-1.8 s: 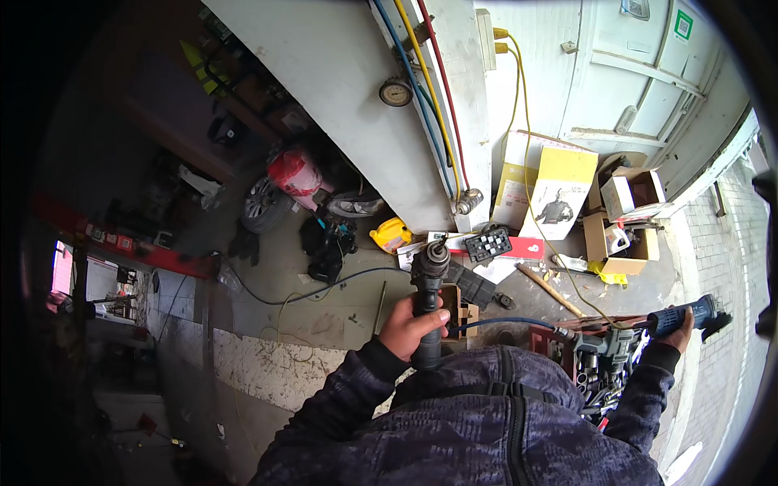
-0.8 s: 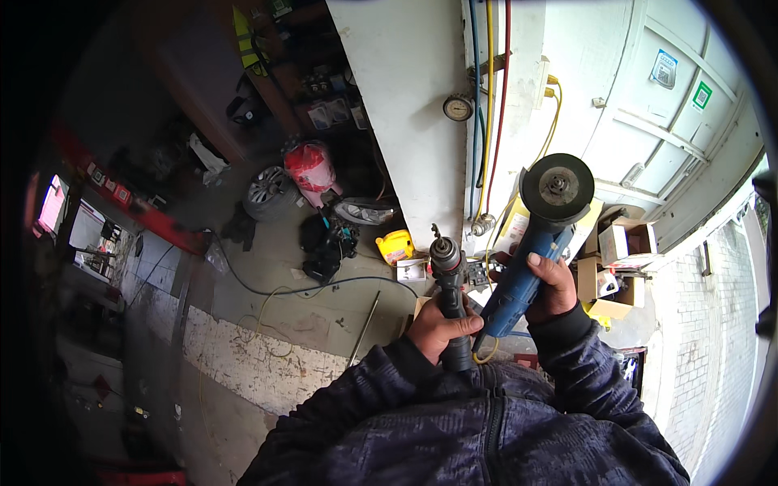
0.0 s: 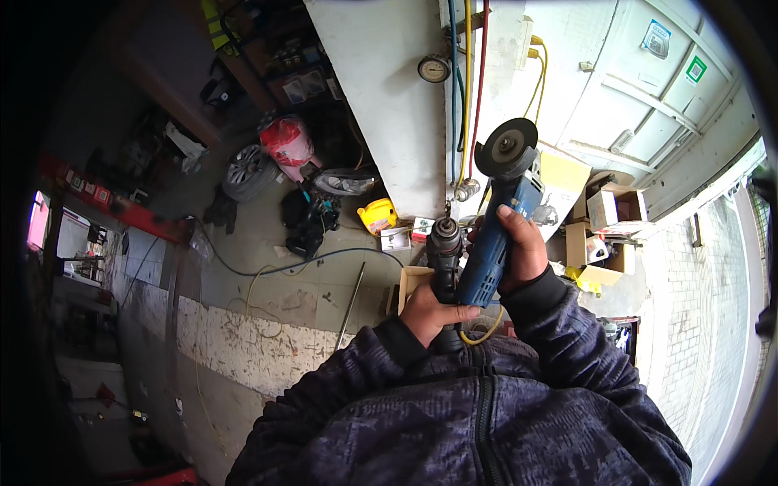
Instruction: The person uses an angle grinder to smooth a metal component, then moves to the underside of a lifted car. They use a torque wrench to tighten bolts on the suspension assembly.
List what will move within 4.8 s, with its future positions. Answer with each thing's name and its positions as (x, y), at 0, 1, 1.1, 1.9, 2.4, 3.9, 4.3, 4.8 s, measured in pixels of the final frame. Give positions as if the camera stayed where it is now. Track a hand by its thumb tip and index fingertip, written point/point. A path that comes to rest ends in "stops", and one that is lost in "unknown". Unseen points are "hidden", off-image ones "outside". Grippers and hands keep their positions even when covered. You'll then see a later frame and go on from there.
black cordless drill with bit: (445, 267) (381, 297) stops
blue angle grinder: (502, 219) (495, 300) (494, 301) (485, 303) stops
left hand: (477, 310)/(474, 286) (393, 342)/(388, 324) stops
right hand: (505, 208)/(488, 217) (504, 338)/(529, 285) (504, 337)/(528, 287) (499, 334)/(520, 289) (501, 335)/(524, 293) (497, 330)/(516, 285) stops

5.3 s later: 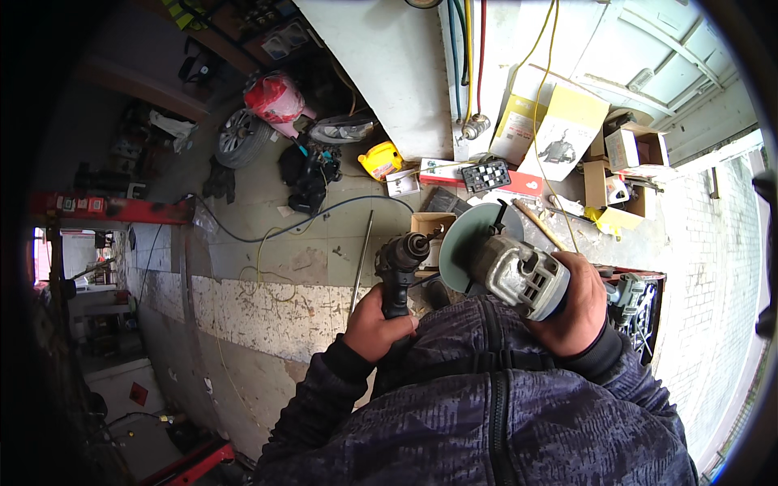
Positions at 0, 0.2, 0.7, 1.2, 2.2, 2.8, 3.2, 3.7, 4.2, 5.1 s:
black cordless drill with bit: (394, 267) (394, 268) (395, 269) (395, 268) (390, 261) (353, 272) (344, 305) (385, 366) (387, 309) (386, 275)
blue angle grinder: (514, 270) (516, 270) (517, 273) (517, 271) (522, 266) (566, 231) (571, 231) (557, 235) (544, 246) (505, 303)
right hand: (529, 303)/(553, 255) (530, 304)/(555, 257) (531, 307)/(556, 259) (531, 304)/(557, 257) (534, 301)/(560, 251) (548, 281)/(572, 235) (550, 279)/(573, 235) (545, 285)/(562, 244) (536, 298)/(553, 237) (518, 324)/(540, 271)

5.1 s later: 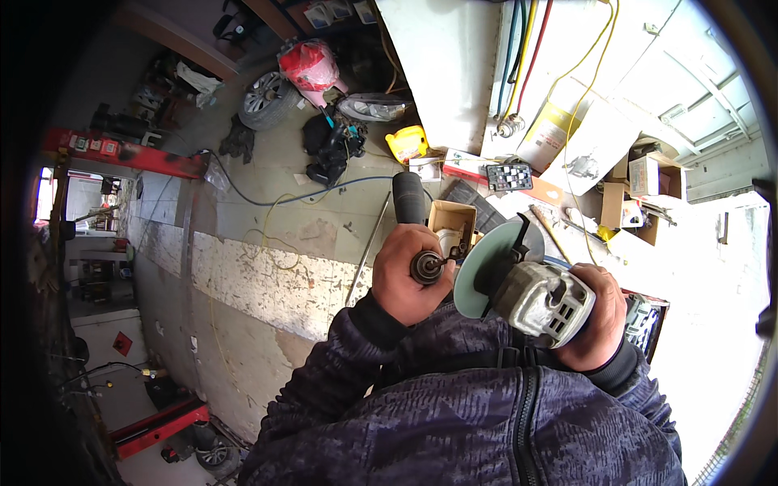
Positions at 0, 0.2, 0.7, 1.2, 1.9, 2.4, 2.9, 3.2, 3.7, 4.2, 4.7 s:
blue angle grinder: (535, 295) (530, 298) (528, 299) (528, 297) (524, 292) (523, 290) (525, 287) (523, 284) (524, 286) (527, 290) (522, 293)

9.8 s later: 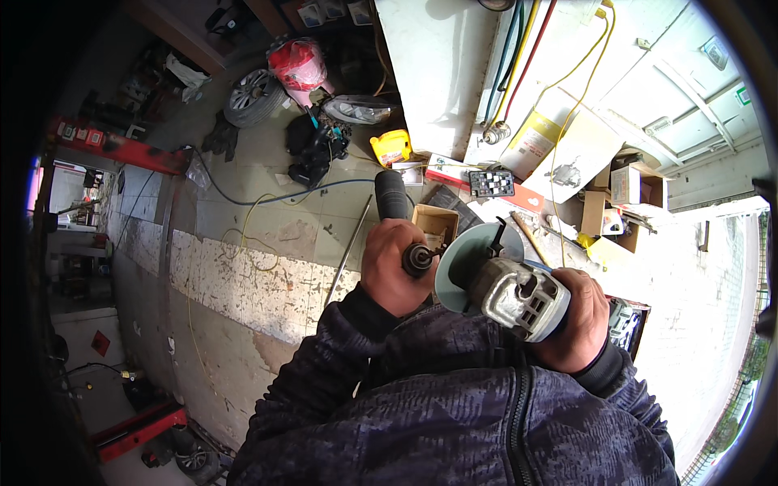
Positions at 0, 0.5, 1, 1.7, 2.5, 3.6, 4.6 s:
black cordless drill with bit: (410, 245) (409, 246) (410, 247) (407, 248) (407, 249) (412, 272) (437, 291)
blue angle grinder: (513, 293) (514, 294) (511, 295) (513, 297) (517, 300) (560, 273) (581, 251)
left hand: (433, 259)/(419, 247) (433, 260)/(419, 248) (436, 261)/(420, 249) (431, 261)/(417, 249) (430, 260)/(417, 249) (438, 287)/(429, 270) (429, 274)/(441, 268)
right hand: (520, 320)/(555, 270) (520, 322)/(555, 271) (518, 322)/(553, 272) (520, 325)/(556, 275) (521, 326)/(560, 278) (548, 311)/(586, 269) (561, 292)/(592, 253)

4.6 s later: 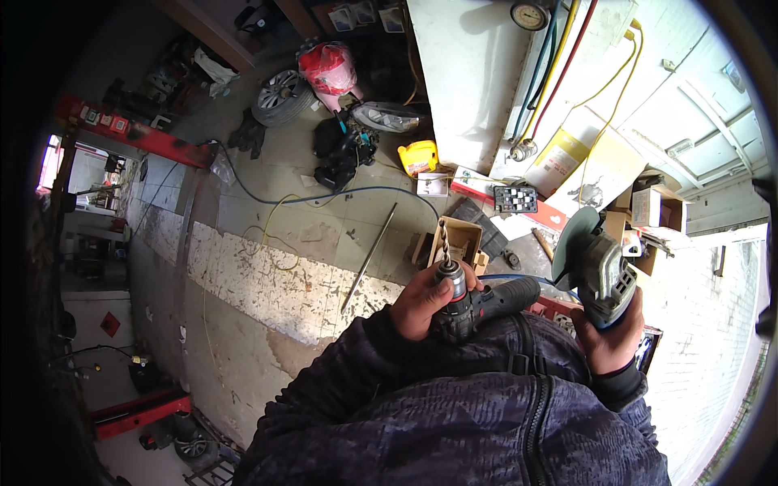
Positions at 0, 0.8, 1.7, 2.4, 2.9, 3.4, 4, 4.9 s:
black cordless drill with bit: (462, 306) (470, 298) (404, 273) (445, 316) (425, 287) (420, 265) (419, 261) (509, 271)
blue angle grinder: (601, 275) (615, 261) (611, 257) (569, 297) (564, 299) (547, 297) (539, 298) (613, 220)
left hand: (456, 290)/(467, 284) (476, 288)/(471, 277) (405, 224)/(419, 230) (468, 324)/(467, 302) (447, 294)/(443, 276) (447, 261)/(438, 238) (447, 254)/(433, 232) (526, 295)/(525, 253)
right hand: (579, 314)/(611, 278) (588, 303)/(619, 267) (588, 304)/(617, 261) (565, 331)/(601, 290) (564, 330)/(599, 286) (550, 318)/(589, 277) (550, 314)/(581, 277) (619, 198)/(602, 208)

